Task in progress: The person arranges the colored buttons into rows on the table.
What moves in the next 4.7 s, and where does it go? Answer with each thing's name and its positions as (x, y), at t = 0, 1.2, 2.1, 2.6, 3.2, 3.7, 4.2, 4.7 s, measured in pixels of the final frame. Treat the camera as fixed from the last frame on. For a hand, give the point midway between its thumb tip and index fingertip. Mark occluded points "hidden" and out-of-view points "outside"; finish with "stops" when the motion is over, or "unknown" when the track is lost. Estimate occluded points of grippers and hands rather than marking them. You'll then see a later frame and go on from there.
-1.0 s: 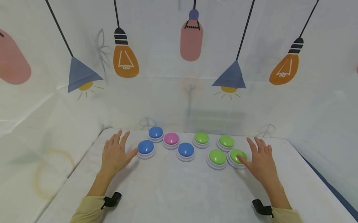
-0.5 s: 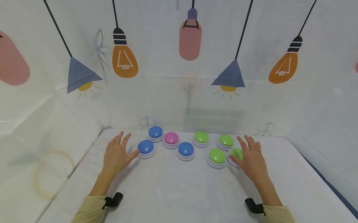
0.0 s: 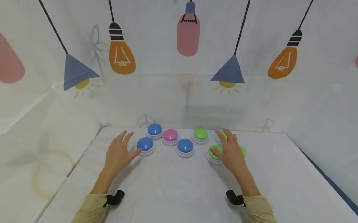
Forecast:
blue button with white base: (145, 146) (145, 146) (145, 144) (145, 145) (149, 149) (151, 153) (153, 159) (154, 161)
left hand: (135, 143) (142, 146) (141, 149) (141, 149) (145, 152) (148, 156) (150, 160) (151, 162)
right hand: (216, 143) (153, 145) (146, 148) (147, 149) (151, 153) (155, 157) (157, 164) (158, 167)

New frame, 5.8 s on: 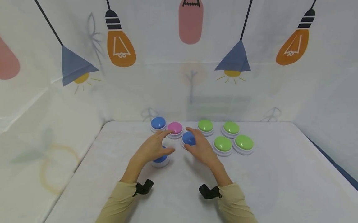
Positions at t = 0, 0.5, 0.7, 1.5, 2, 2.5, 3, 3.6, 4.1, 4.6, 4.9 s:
blue button with white base: (190, 140) (190, 139) (190, 140) (190, 140) (188, 140) (187, 141) (185, 147) (185, 152) (185, 154) stops
left hand: (174, 141) (189, 142) (190, 142) (190, 142) (187, 142) (186, 144) (182, 152) (182, 155) (183, 157) stops
right hand: (186, 138) (194, 141) (193, 140) (193, 141) (190, 141) (189, 143) (187, 150) (187, 154) (187, 156) stops

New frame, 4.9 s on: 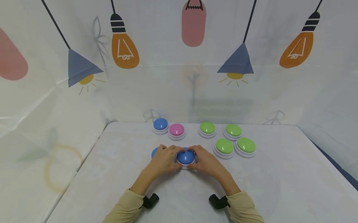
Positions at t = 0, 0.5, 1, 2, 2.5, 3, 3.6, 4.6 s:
left hand: (184, 160) (184, 160) (186, 158) (223, 148) (224, 151) (223, 150) (222, 150) (218, 147)
right hand: (188, 161) (188, 161) (188, 159) (226, 148) (228, 151) (225, 151) (224, 151) (220, 148)

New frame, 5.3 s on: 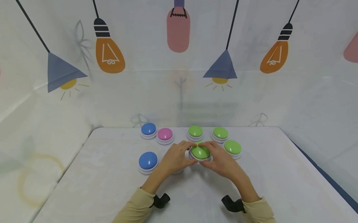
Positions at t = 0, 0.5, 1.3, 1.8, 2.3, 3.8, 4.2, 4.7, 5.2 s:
green button with white base: (200, 152) (200, 156) (200, 162) stops
left hand: (198, 156) (197, 158) (197, 163) (197, 165) (198, 165) (230, 147) (233, 149) stops
right hand: (200, 156) (201, 159) (201, 164) (200, 166) (199, 165) (234, 146) (236, 149) stops

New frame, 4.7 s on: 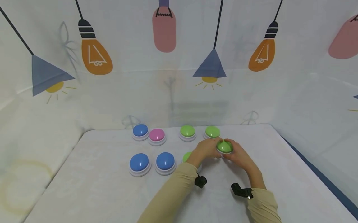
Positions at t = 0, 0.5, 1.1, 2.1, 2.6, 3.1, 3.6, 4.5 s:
green button with white base: (224, 147) (225, 147) (225, 146) (220, 143) (220, 145) (222, 151) (219, 155) (218, 160)
left hand: (224, 150) (224, 148) (224, 147) (218, 145) (218, 147) (222, 153) (219, 158) (217, 163)
right hand: (226, 150) (225, 149) (226, 147) (221, 145) (221, 147) (223, 154) (221, 158) (220, 163)

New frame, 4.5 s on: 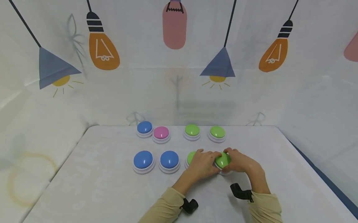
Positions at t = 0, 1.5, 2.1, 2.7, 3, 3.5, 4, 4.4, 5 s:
left hand: (222, 164) (211, 147) (194, 144) (171, 135) (160, 133) (146, 131) (142, 130) stops
right hand: (225, 165) (219, 145) (205, 143) (181, 134) (172, 130) (159, 128) (148, 128) (145, 129) (145, 130)

